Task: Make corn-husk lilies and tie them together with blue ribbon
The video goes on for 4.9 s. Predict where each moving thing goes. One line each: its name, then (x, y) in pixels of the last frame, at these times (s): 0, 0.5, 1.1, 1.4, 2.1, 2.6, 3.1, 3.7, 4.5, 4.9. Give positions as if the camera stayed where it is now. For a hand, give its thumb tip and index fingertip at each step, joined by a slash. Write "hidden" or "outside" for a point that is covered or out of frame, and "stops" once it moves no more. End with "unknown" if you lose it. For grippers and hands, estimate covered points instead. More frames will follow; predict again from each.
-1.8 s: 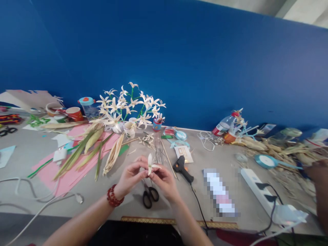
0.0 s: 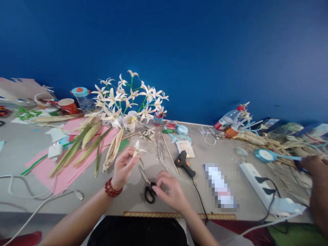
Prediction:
small corn-husk lily: (137, 150) (142, 152) (147, 157) (147, 158) (148, 159) (148, 159) (147, 157) (143, 153) (147, 159) (149, 166)
left hand: (138, 156)/(137, 158) (143, 160)/(141, 161) (145, 162)/(145, 165) (144, 163)/(144, 166) (145, 164)/(145, 168) (145, 165)/(145, 168) (145, 162)/(145, 167) (144, 160)/(141, 163) (147, 167)/(147, 168) (148, 168)/(151, 168)
right hand: (154, 185)/(158, 190) (145, 164)/(143, 167) (151, 162)/(151, 158) (149, 162)/(150, 161) (150, 162)/(150, 164) (150, 162)/(151, 165) (153, 162)/(152, 161) (146, 167)/(144, 167) (148, 172)/(148, 172) (149, 172)/(149, 170)

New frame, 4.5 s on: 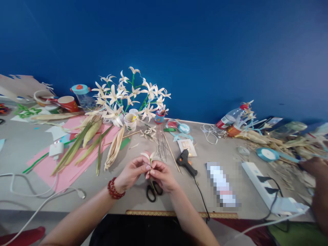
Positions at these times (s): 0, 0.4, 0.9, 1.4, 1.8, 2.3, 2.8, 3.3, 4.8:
small corn-husk lily: (150, 159) (152, 166) (147, 155) (148, 154) stops
black hot glue gun: (185, 161) (185, 161) (185, 162) (190, 156) (201, 149) (183, 161) (174, 170) (165, 174) (165, 174)
left hand: (150, 167)/(149, 167) (150, 168)/(154, 168) (146, 159)/(149, 162) (147, 159)/(149, 162) (148, 159)/(149, 162) stops
right hand: (151, 172)/(151, 171) (152, 171)/(152, 169) (188, 168)/(190, 158) (192, 163)/(191, 157) (201, 154)/(196, 149) (183, 169)/(175, 168) (170, 178)/(167, 177) (162, 180)/(162, 177) (163, 179)/(164, 180)

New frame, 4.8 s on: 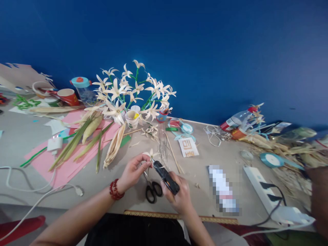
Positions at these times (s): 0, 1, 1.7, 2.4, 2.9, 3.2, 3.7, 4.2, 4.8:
small corn-husk lily: (151, 154) (150, 154) (143, 148) (132, 142) (133, 142) (134, 142) (141, 147) (147, 154) (149, 153)
black hot glue gun: (167, 178) (166, 177) (190, 160) (186, 163) stops
corn-husk petal: hidden hidden hidden hidden hidden (152, 142) (161, 160) (155, 173) (156, 170)
left hand: (150, 162)/(150, 164) (149, 162)/(149, 164) (144, 155)/(143, 157) (134, 149)/(134, 151) (135, 149)/(135, 150) (136, 149)/(136, 151) (143, 155)/(142, 155) (147, 163)/(146, 163) (149, 161)/(148, 162)
right hand: (163, 182)/(165, 183) (164, 180)/(164, 181) (191, 167)/(192, 162) (161, 143)/(160, 143) (156, 142)/(157, 142) (153, 144)/(154, 146) (160, 164)/(162, 164) (155, 172)/(159, 175) (158, 169)/(155, 168)

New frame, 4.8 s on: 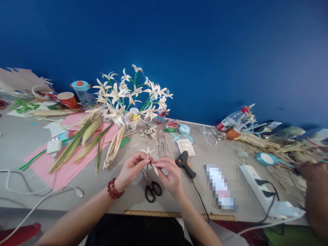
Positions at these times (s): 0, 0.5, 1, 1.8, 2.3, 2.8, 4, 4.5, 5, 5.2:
small corn-husk lily: (148, 152) (150, 156) (149, 155) (149, 155) (150, 156) (153, 168) stops
corn-husk petal: (155, 169) (155, 157) (154, 156) (154, 156) (154, 159) (157, 175) stops
left hand: (148, 160)/(147, 161) (150, 162)/(149, 165) (150, 161)/(148, 165) (150, 162)/(148, 166) (149, 162)/(149, 164) (150, 169)/(155, 168) (150, 171)/(154, 171) stops
right hand: (158, 168)/(154, 167) (157, 158)/(157, 160) (155, 157)/(155, 158) (155, 158)/(153, 158) (160, 167)/(158, 166) (157, 169)/(156, 169) (157, 171)/(155, 171) stops

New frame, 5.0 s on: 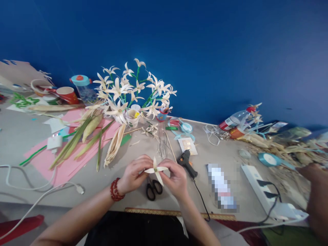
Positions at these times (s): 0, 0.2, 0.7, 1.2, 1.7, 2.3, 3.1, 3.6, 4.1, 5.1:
small corn-husk lily: (155, 169) (155, 169) (153, 160) (150, 153) (144, 149) (147, 150) (150, 152) stops
black hot glue gun: (186, 163) (186, 163) (186, 163) (186, 163) (186, 163) (188, 161) (204, 159) (188, 163) (227, 163) (163, 172)
corn-husk petal: (159, 178) (159, 177) (156, 164) hidden hidden hidden hidden hidden hidden hidden
white card with brown print: (188, 146) (188, 146) (188, 146) (188, 146) (188, 146) (188, 146) (187, 144) (182, 146) (177, 149) (177, 149)
left hand: (151, 171)/(157, 170) (151, 171)/(157, 169) (151, 165)/(152, 166) (150, 160)/(148, 162) (143, 156)/(143, 157) (146, 157)/(146, 159) (147, 158)/(147, 161) stops
right hand: (158, 170)/(158, 171) (158, 170)/(158, 171) (162, 170)/(161, 167) (174, 172)/(172, 172) (199, 169)/(201, 165) (189, 169)/(190, 162) (203, 164)/(198, 155) (195, 170)/(187, 161) (217, 166)/(211, 165) (162, 175)/(161, 172)

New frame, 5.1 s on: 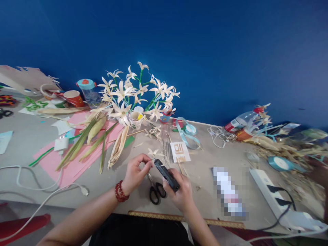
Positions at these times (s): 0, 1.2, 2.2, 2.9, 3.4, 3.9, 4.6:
small corn-husk lily: (153, 154) (153, 154) (153, 154) (153, 153) (153, 154) (142, 147) (134, 152)
black hot glue gun: (167, 176) (167, 175) (167, 176) (167, 176) (170, 174) (188, 164) (201, 167)
white card with brown print: (180, 152) (180, 152) (180, 152) (180, 152) (180, 152) (180, 152) (189, 154)
left hand: (151, 161)/(151, 166) (151, 161)/(151, 166) (151, 161)/(151, 165) (151, 161)/(152, 166) (151, 162)/(151, 166) (141, 155)/(141, 159) (134, 161)/(134, 163)
right hand: (165, 179)/(165, 176) (166, 177)/(166, 177) (166, 178)/(167, 179) (166, 178)/(167, 179) (168, 177)/(168, 175) (192, 172)/(191, 165) (200, 174)/(201, 168)

